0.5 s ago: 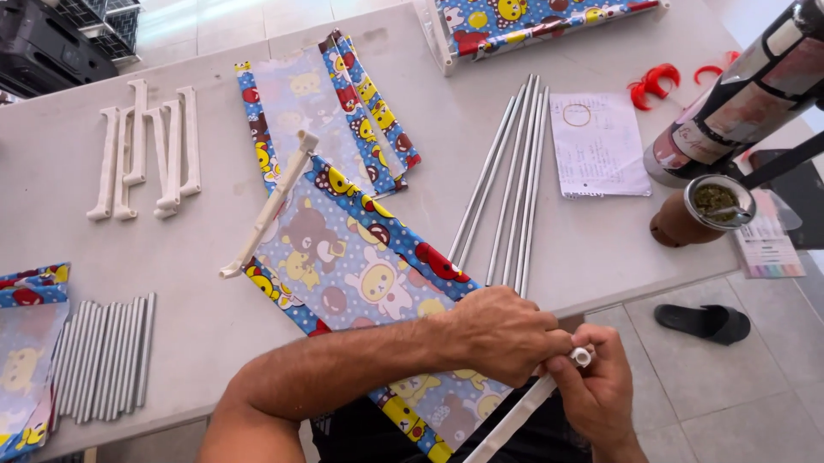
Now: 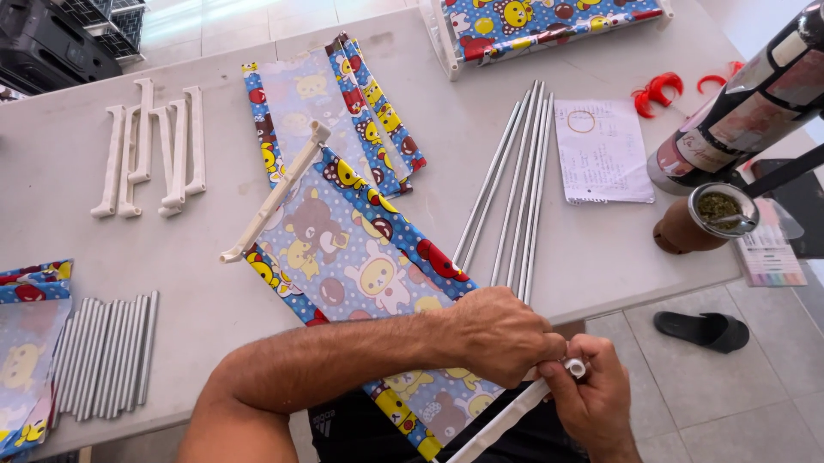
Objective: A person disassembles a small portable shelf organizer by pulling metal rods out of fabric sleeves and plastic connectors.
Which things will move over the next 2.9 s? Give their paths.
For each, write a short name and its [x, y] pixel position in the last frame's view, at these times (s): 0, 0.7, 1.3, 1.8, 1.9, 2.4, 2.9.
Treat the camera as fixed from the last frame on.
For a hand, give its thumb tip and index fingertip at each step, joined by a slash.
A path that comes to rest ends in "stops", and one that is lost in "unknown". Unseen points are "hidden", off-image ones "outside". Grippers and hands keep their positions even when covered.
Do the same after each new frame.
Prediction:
cartoon-print fabric shelf panel with rods and end connector: [376, 291] [376, 283] [374, 247] [364, 220] [380, 203] [291, 204] [335, 249]
white plastic connector bar: [512, 413] [508, 410] [518, 333] [492, 298] [496, 295] [525, 306] [519, 268]
left hand: [545, 362]/[538, 354] [541, 344]/[537, 343] [544, 287]/[550, 257] [386, 302]/[399, 299] [384, 292]/[398, 283] [307, 259]/[316, 242] [360, 327]/[349, 348]
right hand: [549, 362]/[571, 358] [557, 356]/[569, 352] [454, 393]/[466, 387] [439, 352]/[443, 352] [429, 348]/[437, 353] [469, 366]/[472, 366] [495, 352]/[482, 329]

